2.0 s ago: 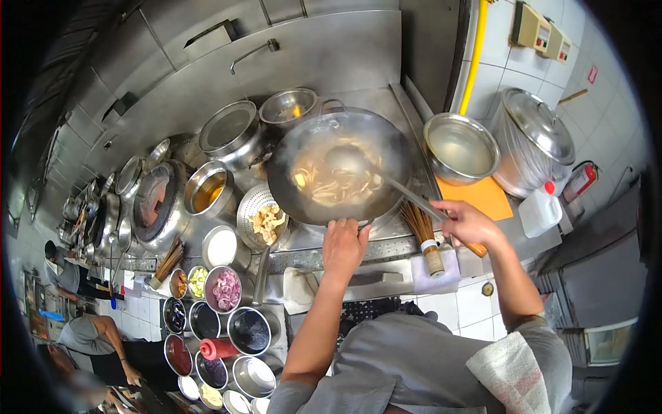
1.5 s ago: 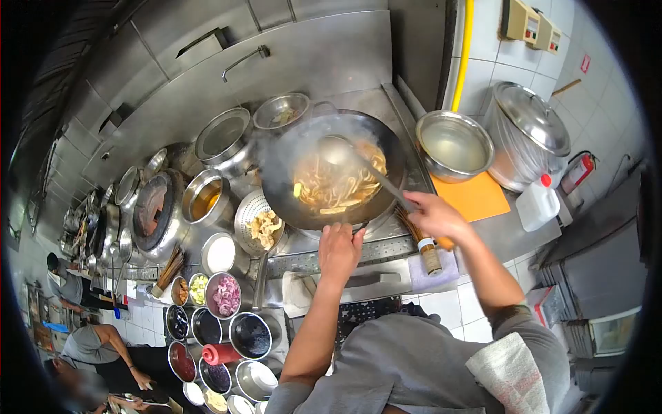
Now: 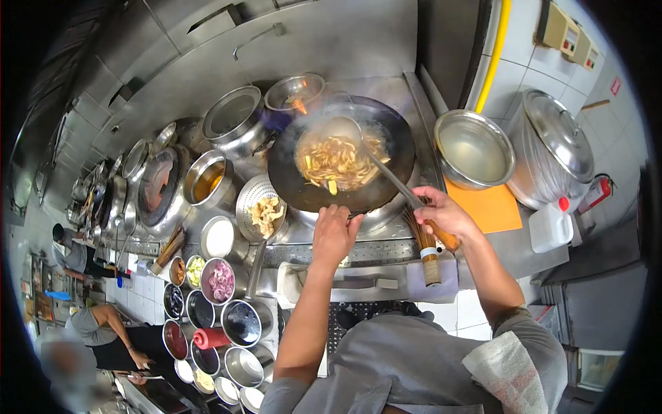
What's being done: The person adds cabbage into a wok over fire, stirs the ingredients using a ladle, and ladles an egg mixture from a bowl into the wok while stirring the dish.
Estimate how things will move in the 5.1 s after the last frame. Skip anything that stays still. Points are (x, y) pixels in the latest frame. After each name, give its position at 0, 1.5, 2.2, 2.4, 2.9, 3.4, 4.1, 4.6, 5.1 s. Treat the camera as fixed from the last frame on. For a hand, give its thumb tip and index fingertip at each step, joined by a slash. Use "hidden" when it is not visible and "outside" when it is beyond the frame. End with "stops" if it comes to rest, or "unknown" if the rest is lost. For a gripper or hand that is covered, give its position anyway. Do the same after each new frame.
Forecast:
steel ladle with wooden handle: (387, 172) (241, 265) (264, 241) (309, 204) (365, 183) (386, 183) (391, 185) (398, 166) (375, 180)
left hand: (360, 218)/(347, 223) (291, 365)/(285, 357) (296, 356)/(291, 348) (303, 345)/(299, 338) (345, 329)/(345, 323) (353, 342)/(358, 336) (346, 273)/(341, 258) (360, 228)/(351, 226) (362, 229)/(353, 228)
right hand: (418, 213)/(412, 192) (282, 284)/(273, 264) (319, 252)/(306, 243) (372, 235)/(357, 221) (404, 228)/(399, 202) (418, 228)/(413, 204) (429, 228)/(422, 203) (435, 210)/(426, 185) (413, 224)/(408, 197)

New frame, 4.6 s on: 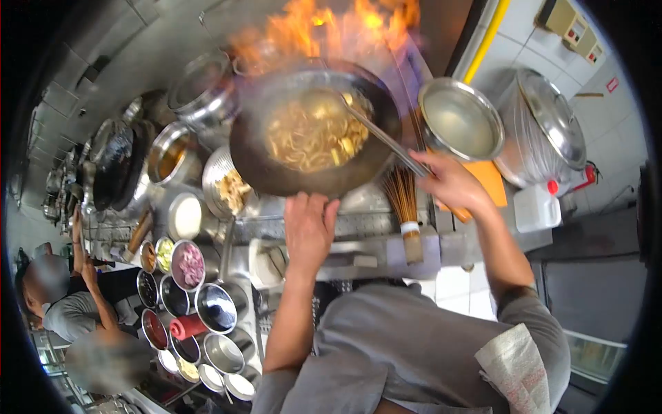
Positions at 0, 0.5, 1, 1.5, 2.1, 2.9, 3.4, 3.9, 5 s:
steel ladle with wooden handle: (380, 135) (353, 150) (371, 155) (370, 144) (364, 155) (367, 147) (371, 124) (209, 225) (257, 176)
left hand: (336, 204)/(326, 202) (338, 206)/(328, 205) (337, 202)/(326, 199) (334, 204)/(323, 202) (332, 200)/(321, 198) (282, 255)/(276, 242) (278, 276)/(275, 269) (263, 296)/(259, 290) (257, 293)/(256, 288)
right hand: (421, 185)/(411, 156) (397, 200)/(390, 170) (416, 209)/(409, 179) (405, 198)/(400, 167) (408, 206)/(401, 177) (417, 194)/(404, 165) (398, 177)/(397, 147) (255, 257)/(244, 229) (321, 231)/(305, 200)

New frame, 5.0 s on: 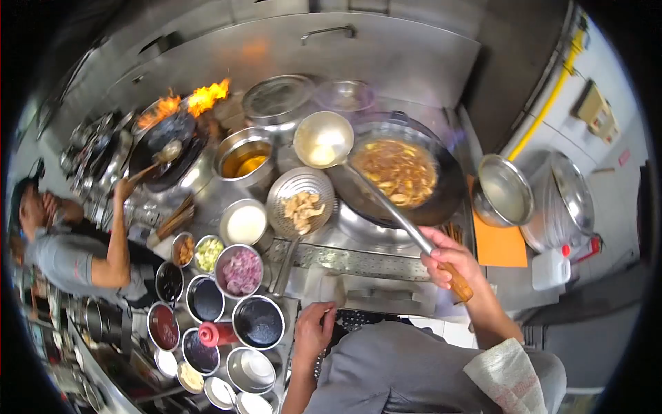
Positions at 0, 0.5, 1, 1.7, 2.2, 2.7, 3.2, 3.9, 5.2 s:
steel ladle with wooden handle: (382, 200) (433, 193) (453, 205) (437, 200) (458, 209) (444, 190) (431, 191) (446, 191) (447, 199)
perforated steel skimmer: (301, 203) (301, 203) (301, 203) (301, 203) (301, 203) (301, 203) (301, 203) (300, 201) (307, 167)
left hand: (332, 311)/(332, 306) (362, 301)/(363, 295) (424, 237)/(417, 230) (420, 239)/(412, 236) (419, 233)/(411, 229) (418, 232)/(410, 227) (421, 232)/(412, 228) (298, 270)/(285, 256) (332, 283)/(309, 259)
right hand: (434, 254)/(417, 229) (454, 237)/(451, 214) (479, 249)/(472, 228) (466, 249)/(461, 226) (482, 251)/(477, 229) (466, 237)/(464, 215) (453, 236)/(451, 216) (462, 239)/(460, 222) (474, 242)/(468, 224)

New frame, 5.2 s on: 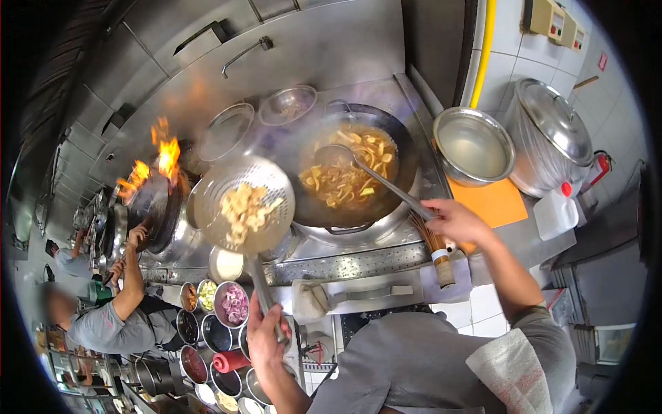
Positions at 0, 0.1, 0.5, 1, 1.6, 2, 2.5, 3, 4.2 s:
steel ladle with wooden handle: (389, 186) (403, 185) (419, 174) (412, 191) (381, 179) (408, 171) (404, 174) (368, 191) (407, 189)
perforated steel skimmer: (244, 204) (263, 183) (261, 136) (259, 244) (265, 231) (269, 236) (268, 243) (262, 235) (260, 234)
left hand: (278, 308)/(260, 289) (286, 284)/(268, 264) (275, 244)/(249, 222) (276, 314)/(273, 310) (279, 297)/(279, 294) (281, 307)/(280, 302) (274, 310)/(276, 307) (269, 302)/(268, 299) (367, 229)/(358, 231)
right hand: (432, 224)/(424, 205) (451, 228)/(441, 203) (460, 239)/(457, 208) (452, 238)/(446, 213) (407, 215)/(405, 198) (476, 224)/(461, 194) (442, 224)/(436, 197) (412, 224)/(402, 206) (444, 232)/(435, 204)

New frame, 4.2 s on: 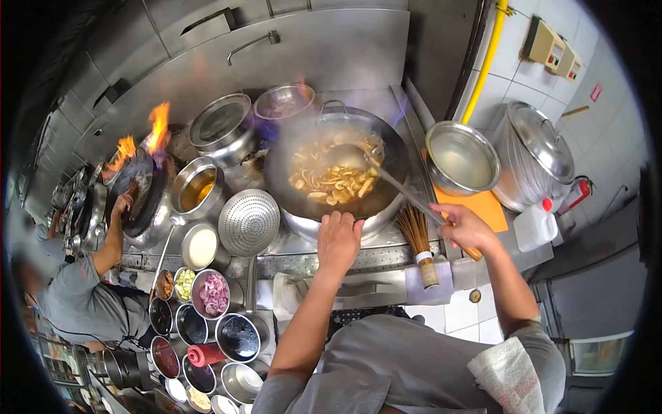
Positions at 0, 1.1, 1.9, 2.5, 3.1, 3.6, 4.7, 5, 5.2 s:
steel ladle with wooden handle: (401, 188) (383, 200) (430, 186) (368, 196) (374, 188) (392, 173) (489, 194) (473, 186) (424, 181)
right hand: (435, 230)/(426, 205) (409, 238)/(405, 220) (493, 220)/(469, 197) (388, 218)/(385, 212) (421, 239)/(408, 206) (424, 223)/(418, 197) (498, 230)/(497, 218) (503, 231)/(493, 217) (447, 225)/(440, 207)

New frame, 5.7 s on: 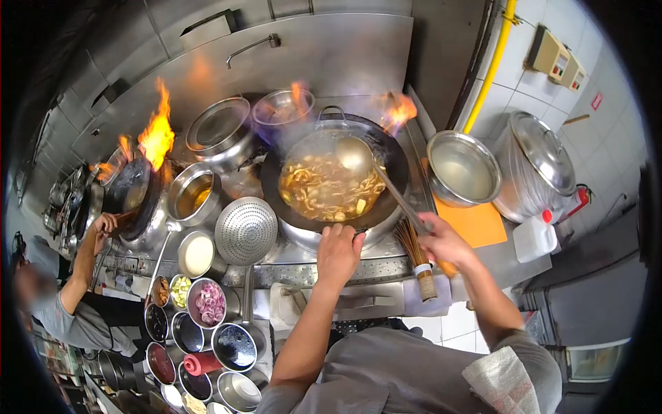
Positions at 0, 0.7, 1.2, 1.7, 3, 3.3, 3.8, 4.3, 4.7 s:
steel ladle with wooden handle: (395, 194) (387, 204) (402, 193) (404, 185) (367, 199) (389, 209) (402, 201) (384, 214) (378, 200)
left hand: (362, 237)/(353, 236) (355, 277)/(346, 259) (358, 333)/(352, 328) (368, 321)/(362, 311) outside outside outside (360, 253)/(351, 235) (360, 239)/(352, 234)
right hand: (417, 241)/(415, 219) (423, 244)/(416, 226) (436, 232)/(428, 213) (436, 233)/(431, 212) (399, 240)/(393, 217) (421, 248)/(414, 223) (424, 245)/(421, 217) (420, 258)/(412, 233) (413, 249)/(405, 225)

